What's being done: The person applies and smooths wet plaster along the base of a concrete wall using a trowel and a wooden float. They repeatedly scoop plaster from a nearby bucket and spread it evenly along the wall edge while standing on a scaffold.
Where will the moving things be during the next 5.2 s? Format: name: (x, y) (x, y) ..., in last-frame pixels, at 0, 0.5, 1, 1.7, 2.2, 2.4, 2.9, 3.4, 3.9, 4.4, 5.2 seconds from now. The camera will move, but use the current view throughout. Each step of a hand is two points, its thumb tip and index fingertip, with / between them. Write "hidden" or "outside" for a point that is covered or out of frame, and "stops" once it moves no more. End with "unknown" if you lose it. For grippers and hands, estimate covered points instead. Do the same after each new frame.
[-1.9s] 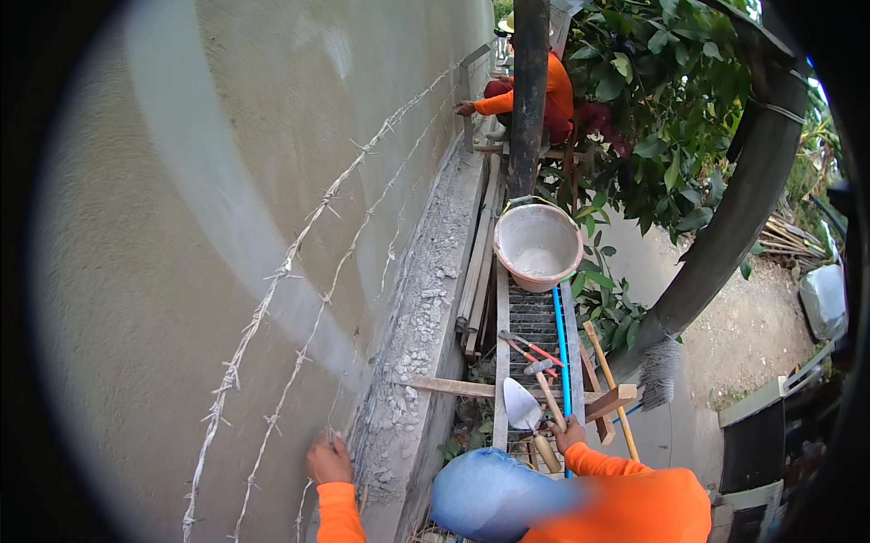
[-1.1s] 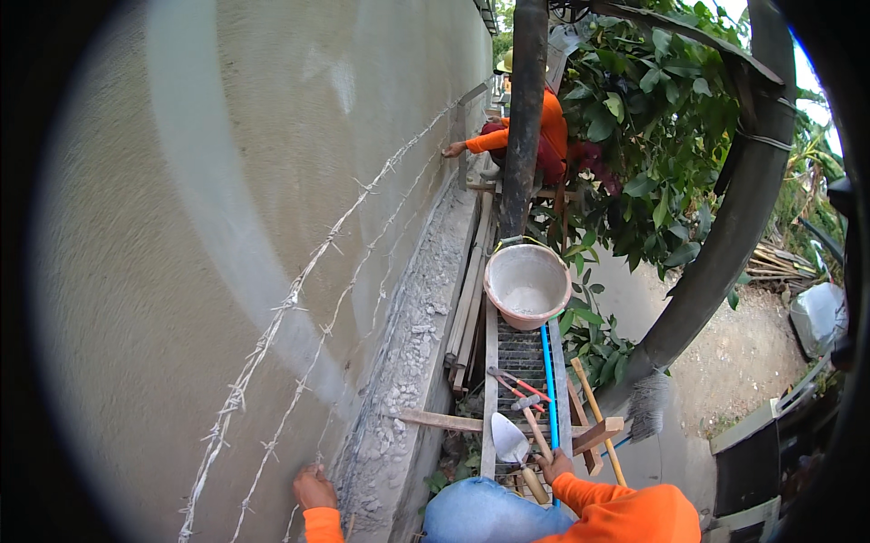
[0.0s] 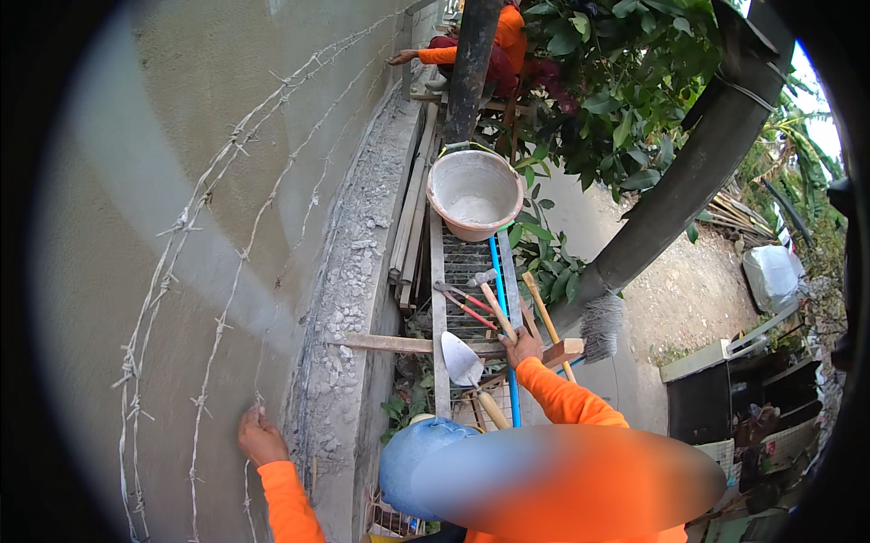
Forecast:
wooden-handled hammer: (498, 310) (481, 278) stops
red-handled pincers: (465, 303) (465, 303) (461, 299) (431, 188) (440, 137) (440, 133) (449, 133) (456, 118) (457, 101) (438, 84) (418, 46)
right hand: (501, 338)/(516, 339) (494, 300)/(505, 293) (469, 313)/(473, 304) (425, 187)/(424, 193) (434, 126)/(433, 142) (436, 120)/(431, 141) (442, 122)/(443, 133) (448, 109)/(449, 122) (452, 95)/(454, 103) (437, 83)/(435, 87) (395, 100)/(394, 83)

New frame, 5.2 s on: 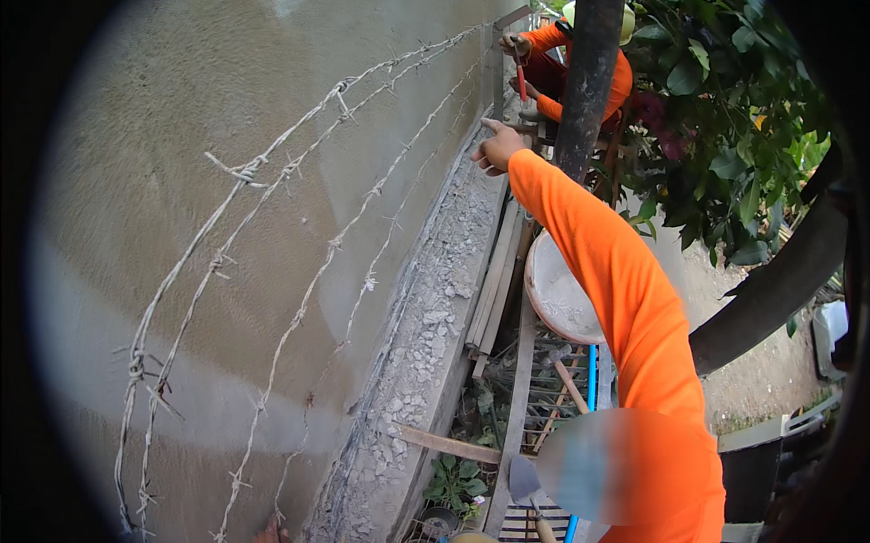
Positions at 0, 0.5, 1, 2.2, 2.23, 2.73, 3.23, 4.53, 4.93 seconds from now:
pointed steel trowel with wooden handle: (530, 495) (530, 495) (530, 495) (530, 495) (530, 495) hidden hidden (537, 487) (474, 515)
left hand: (286, 531)/(273, 518) outside/(264, 534) outside/(273, 528) outside outside outside outside outside outside
right hand: (489, 144)/(488, 119) (412, 332)/(405, 321) (344, 401)/(337, 400) (582, 440)/(591, 431) (577, 444)/(586, 436) (486, 467)/(490, 459) (481, 495)/(484, 487) (543, 483)/(566, 473) (503, 528)/(509, 519)

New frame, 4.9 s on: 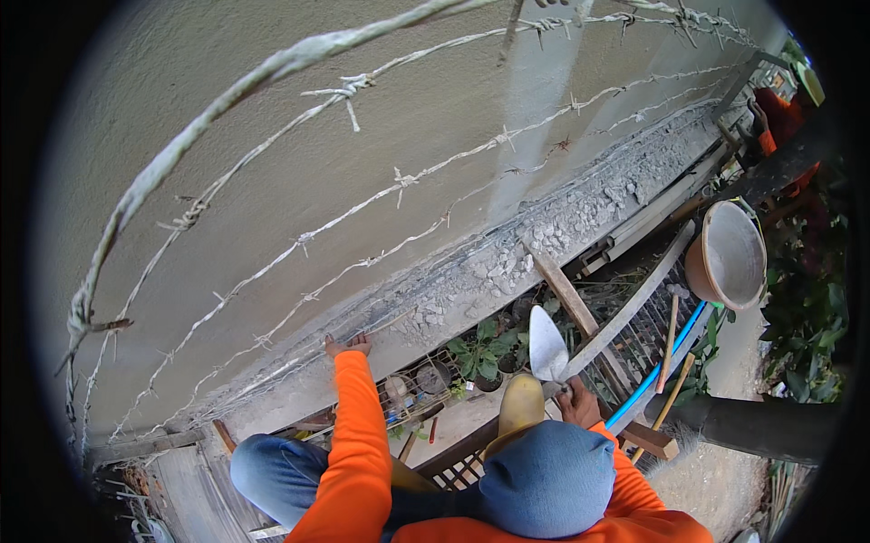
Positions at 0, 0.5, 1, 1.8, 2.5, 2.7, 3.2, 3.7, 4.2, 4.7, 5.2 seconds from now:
pointed steel trowel with wooden handle: (551, 364) (434, 325) (440, 316) (500, 305) (726, 268) (675, 261) (406, 369) (438, 340) (451, 312) (454, 304) (458, 308)
left hand: (324, 337)/(348, 336) (318, 345)/(336, 334) (331, 343)/(349, 341) (402, 340)/(397, 333) (359, 337)/(359, 332) (357, 336)/(363, 333) (349, 330)/(350, 329) (351, 328)/(352, 330) (347, 331)/(350, 329) (346, 335)/(351, 333) (348, 340)/(353, 339)
right hand: (561, 393)/(566, 391) (449, 326)/(449, 314) (458, 315)/(458, 303) (523, 312)/(523, 299) (735, 266)/(730, 281) (685, 269)/(685, 289) (418, 372)/(425, 369) (463, 353)/(457, 353) (480, 312)/(477, 299) (477, 308)/(473, 297) (485, 316)/(480, 304)

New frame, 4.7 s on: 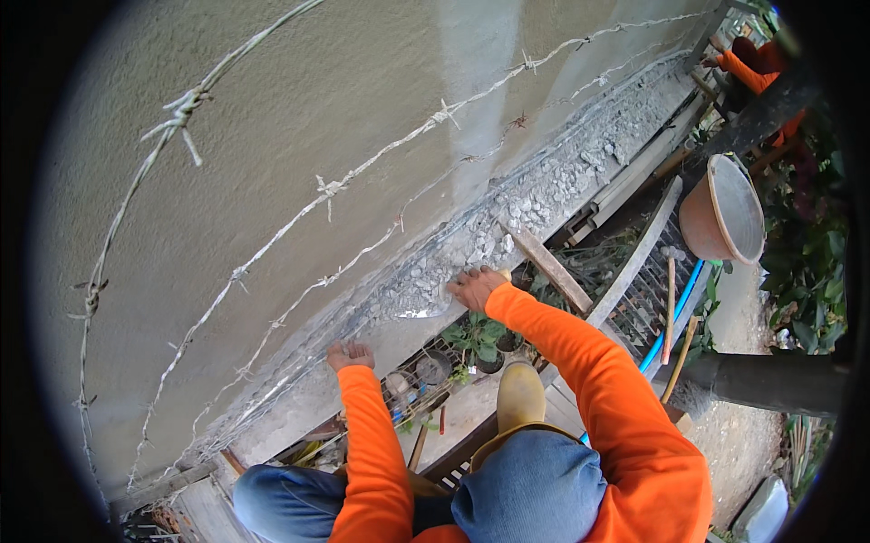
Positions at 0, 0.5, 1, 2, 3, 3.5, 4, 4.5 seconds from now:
pointed steel trowel with wooden handle: (435, 297) (439, 302) (519, 266) (518, 306) (468, 274) (478, 271) (500, 269) (712, 198)
left hand: (331, 345)/(336, 342) (334, 350)/(340, 347) (328, 342)/(338, 345) (309, 333)/(328, 338) (303, 332)/(332, 335) (304, 332)/(333, 331) (302, 331)/(332, 331) (301, 323)/(331, 335)
right hand: (460, 298)/(454, 287) (469, 306)/(462, 294) (557, 285)/(558, 269) (503, 330)/(513, 330) (457, 291)/(470, 287) (467, 293)/(477, 279) (488, 301)/(493, 294) (704, 208)/(702, 215)

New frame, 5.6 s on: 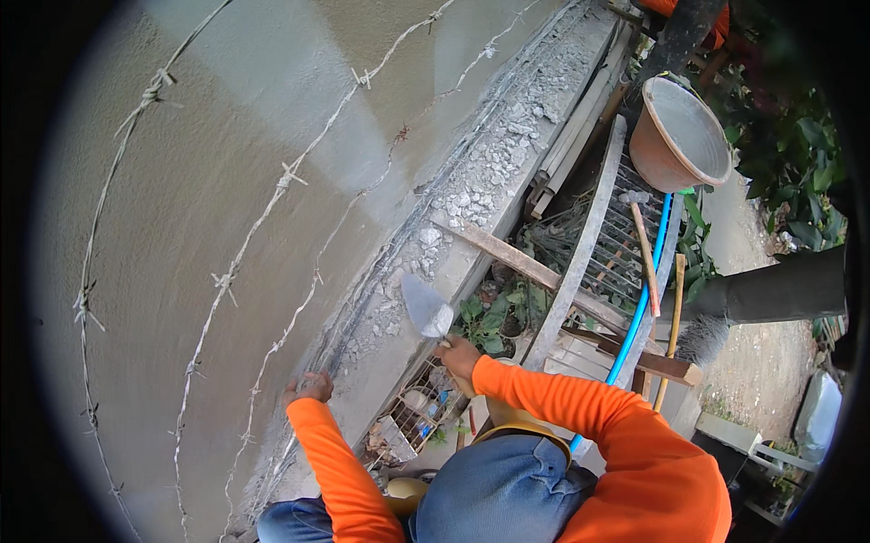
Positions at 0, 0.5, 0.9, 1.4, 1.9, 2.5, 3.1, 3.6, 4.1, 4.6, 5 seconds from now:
pointed steel trowel with wooden handle: (432, 319) (447, 298) (389, 370) (380, 374) (381, 380) (430, 355) (420, 304) (429, 307) (509, 222) (677, 131) (414, 346)
left hand: (291, 379)/(322, 379) (298, 380)/(327, 377) (303, 379)/(330, 375) (306, 378)/(326, 374) (310, 389)/(321, 385) (317, 386)/(327, 386) (319, 385)/(327, 387) (323, 382)/(328, 383) (317, 377)/(324, 383) (317, 373)/(327, 378) (323, 381)/(328, 385)
right hand: (430, 351)/(437, 350) (461, 293)/(470, 303) (405, 370)/(413, 375) (396, 372)/(407, 375) (394, 376)/(407, 380) (451, 346)/(452, 332) (441, 299)/(435, 289) (458, 303)/(453, 289) (544, 236)/(548, 221) (685, 134)/(694, 154) (432, 348)/(447, 352)

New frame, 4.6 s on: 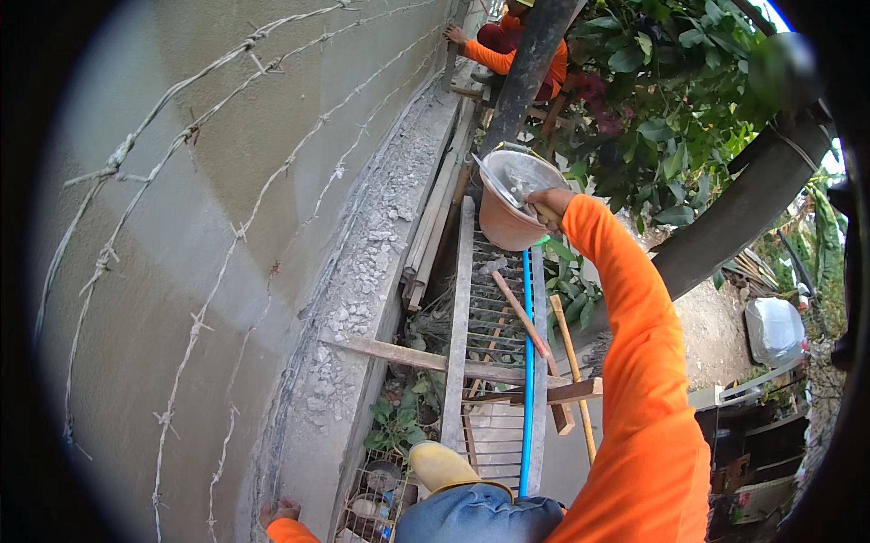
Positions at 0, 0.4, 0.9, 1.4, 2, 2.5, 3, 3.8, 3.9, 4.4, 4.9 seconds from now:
pointed steel trowel with wooden handle: (514, 197) (339, 455) (352, 445) (343, 396) (346, 393) (408, 308) (489, 211) (354, 410) (347, 406) (321, 401) (327, 405)
right hand: (522, 196)/(533, 210) (355, 452)/(369, 451) (373, 436)/(376, 432) (370, 392)/(363, 382) (376, 391)/(369, 380) (440, 316)/(442, 305) (511, 228)/(513, 237) (325, 423)/(343, 424) (324, 424)/(342, 424) (308, 423)/(321, 419) (320, 427)/(329, 425)

